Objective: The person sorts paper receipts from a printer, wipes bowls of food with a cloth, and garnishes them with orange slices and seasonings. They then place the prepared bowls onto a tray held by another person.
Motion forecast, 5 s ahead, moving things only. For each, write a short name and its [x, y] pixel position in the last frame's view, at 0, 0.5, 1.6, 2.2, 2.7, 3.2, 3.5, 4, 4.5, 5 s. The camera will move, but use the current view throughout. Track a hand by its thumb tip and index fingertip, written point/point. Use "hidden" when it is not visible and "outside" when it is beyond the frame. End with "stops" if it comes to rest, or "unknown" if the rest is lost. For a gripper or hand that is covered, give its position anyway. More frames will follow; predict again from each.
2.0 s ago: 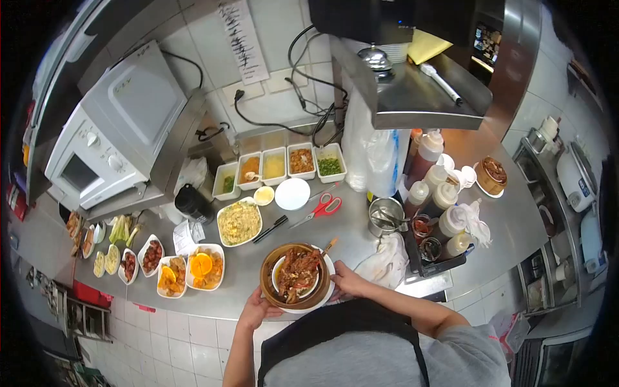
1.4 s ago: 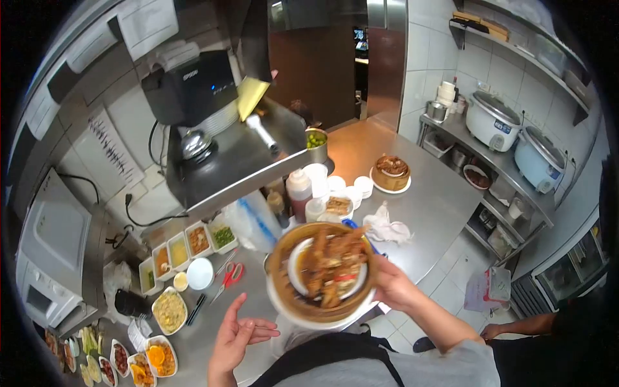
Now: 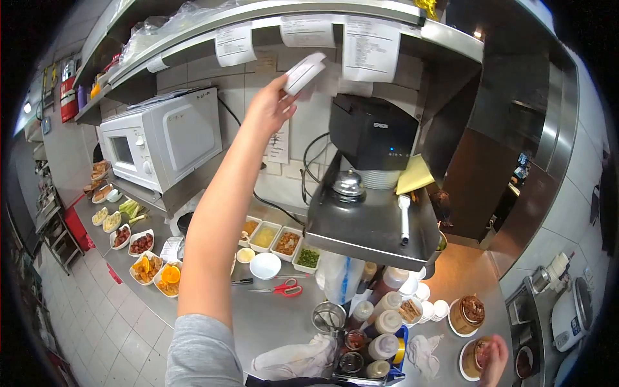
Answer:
bunch of white paper receipts: [304, 74] [189, 208] [154, 206] [156, 214] [150, 209] [139, 221] [138, 223] [139, 224] [134, 233] [139, 226]
white paper receipt: hidden hidden [161, 227] [165, 231] [174, 222] [162, 70] [161, 67] [164, 59] [164, 59] [153, 66]
short white paper receipt: [156, 64] [156, 64] [156, 64] [156, 64] [156, 64] [156, 64] [156, 64] [156, 64] [131, 76] [123, 84]
left hand: [285, 78]/[288, 82] [176, 211]/[185, 205] [147, 212]/[155, 181] [143, 206]/[155, 187] [147, 208]/[148, 191] [136, 221]/[138, 203] [135, 223]/[138, 206] [137, 223]/[141, 206] [133, 234]/[134, 217] [136, 225]/[139, 207]
right hand: [492, 346]/[494, 338] [200, 215]/[214, 205] [166, 216]/[171, 206] [173, 220]/[176, 209] [178, 213]/[177, 196] [172, 75]/[164, 66] [168, 67]/[170, 55] [139, 97]/[134, 80] [130, 87]/[130, 79] [160, 75]/[153, 59]

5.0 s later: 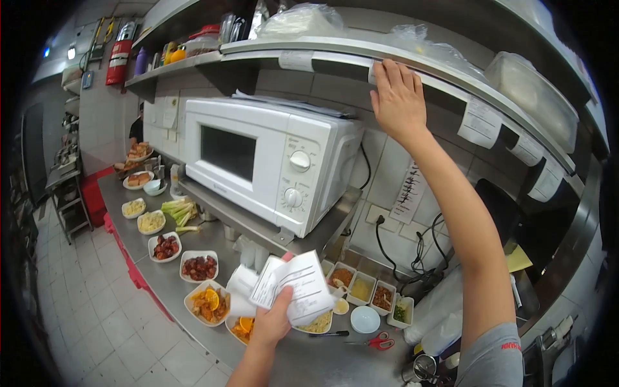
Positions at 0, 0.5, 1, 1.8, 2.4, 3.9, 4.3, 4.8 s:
bunch of white paper receipts: [292, 287] [285, 258] [323, 258] [353, 287] [343, 254] [384, 282] [385, 288] [402, 291]
curled white paper receipt: hidden hidden hidden hidden hidden [314, 342] [314, 342] [343, 321]
curled white paper receipt: hidden hidden [327, 272] [310, 249] [335, 254] [250, 284] stops
left hand: [293, 288]/[287, 257] [297, 263]/[294, 228] [333, 268]/[341, 262] [298, 228]/[328, 219] [339, 251]/[348, 243] [253, 283]/[238, 263] [310, 361]/[309, 347] [322, 325]/[331, 322]
right hand: [375, 90]/[377, 64] [311, 275]/[317, 223] [358, 251]/[350, 248] [362, 279]/[359, 273] [357, 273]/[352, 258] [392, 277]/[390, 273] [394, 283]/[391, 281] [413, 285]/[409, 282]

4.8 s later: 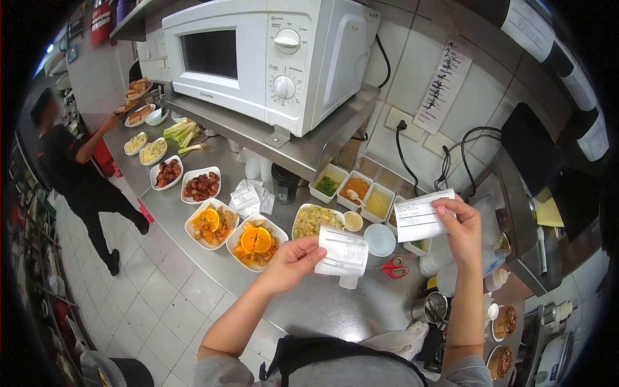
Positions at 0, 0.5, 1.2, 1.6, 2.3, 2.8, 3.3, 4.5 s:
bunch of white paper receipts: [424, 216] [416, 226] [413, 227] [407, 226] [410, 231] [405, 240] [370, 260] [379, 233]
curled white paper receipt: [348, 282] [348, 282] [348, 282] [348, 282] [350, 275] [363, 254] [358, 246] hidden
curled white paper receipt: [341, 253] [311, 282] [249, 170] [248, 197] stops
left hand: [322, 251]/[334, 246] [320, 265]/[347, 264] [246, 160]/[250, 161] [250, 193]/[242, 176] [340, 276]/[352, 269] [367, 244]/[373, 242] [360, 223]/[374, 224] [352, 236]/[361, 225]
right hand: [438, 211]/[434, 206] [432, 218]/[427, 214] [426, 221]/[423, 217] [420, 219]/[416, 216] [426, 224]/[421, 220] [415, 242]/[410, 235] [380, 258]/[380, 253] [415, 234]/[410, 229]

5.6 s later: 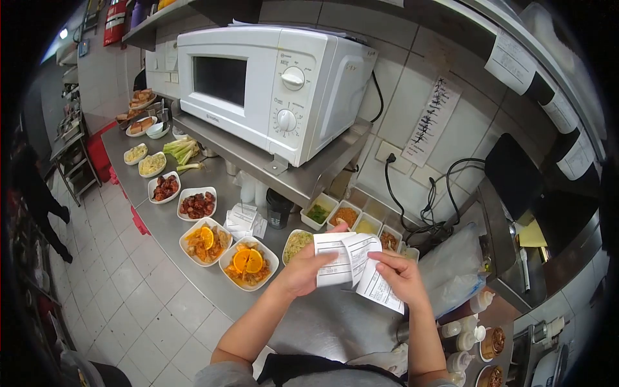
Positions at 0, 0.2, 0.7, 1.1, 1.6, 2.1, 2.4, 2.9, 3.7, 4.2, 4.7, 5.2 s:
bunch of white paper receipts: [360, 265] [395, 256] [404, 266] [404, 266] [394, 266] [401, 272] [413, 257] [402, 262] [475, 364] outside outside hidden
white paper receipt: [334, 259] [340, 232] [434, 25] [434, 10] [443, 15] [436, 25] hidden hidden hidden hidden hidden hidden
white paper receipt: hidden [388, 229] [398, 240] [396, 242] [384, 240] [392, 238] [365, 235] [366, 257] hidden hidden hidden hidden
left hand: [335, 253]/[347, 230] [343, 240]/[360, 206] [437, 20]/[408, 4] [431, 6]/[413, 6] outside [393, 232]/[397, 226] [371, 233]/[380, 223] [386, 264]/[392, 248] [464, 365]/[469, 345] outside outside unknown
right hand: [379, 266]/[373, 255] [400, 252]/[395, 240] [411, 265]/[406, 253] [410, 267]/[405, 256] [401, 263]/[395, 252] [406, 268]/[403, 249] [422, 257]/[424, 235] [412, 270]/[421, 246] [485, 368]/[500, 343] outside outside unknown

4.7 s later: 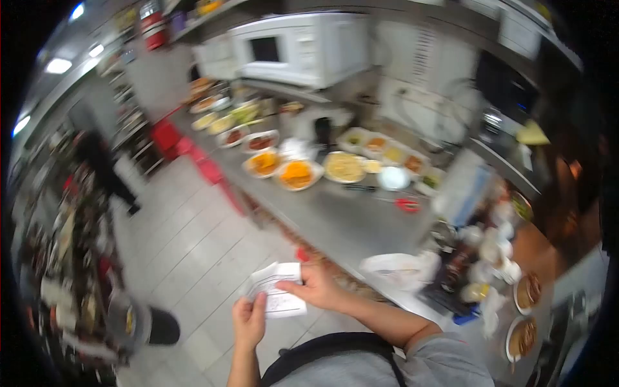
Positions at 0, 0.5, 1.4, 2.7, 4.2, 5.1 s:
bunch of white paper receipts: [280, 289] [140, 284] [82, 294] [68, 337] [73, 241] [78, 205]
white paper receipt: hidden [133, 302] [83, 312] hidden hidden hidden
left hand: [259, 295]/[261, 299] [133, 304]/[137, 295] [89, 319]/[78, 314] unknown
right hand: [278, 285]/[276, 281] [142, 279]/[143, 281] [81, 288]/[82, 292] [67, 335]/[68, 335] [77, 253]/[78, 254] [80, 210]/[81, 209]

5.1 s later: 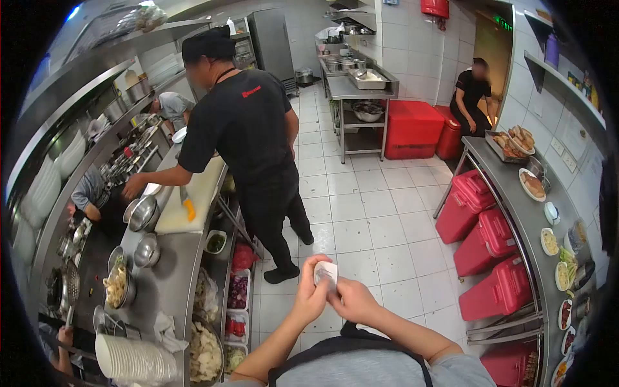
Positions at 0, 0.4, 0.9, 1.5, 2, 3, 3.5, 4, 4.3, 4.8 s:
bunch of white paper receipts: [326, 276] [317, 180] [182, 106] [169, 99] [164, 98] hidden hidden hidden hidden hidden
left hand: [325, 274]/[326, 262] [299, 177]/[310, 167] [180, 105]/[178, 104] [164, 100]/[163, 100] [166, 99]/[166, 95] [270, 155]/[269, 151] [402, 282]/[404, 281] [462, 336]/[460, 334] [516, 378]/[515, 379] outside
right hand: [328, 296]/[332, 291] [334, 209]/[333, 211] [346, 196]/[345, 195] [310, 184]/[310, 185] [311, 186]/[311, 186] [336, 214]/[337, 214] [415, 372]/[418, 369] outside outside unknown

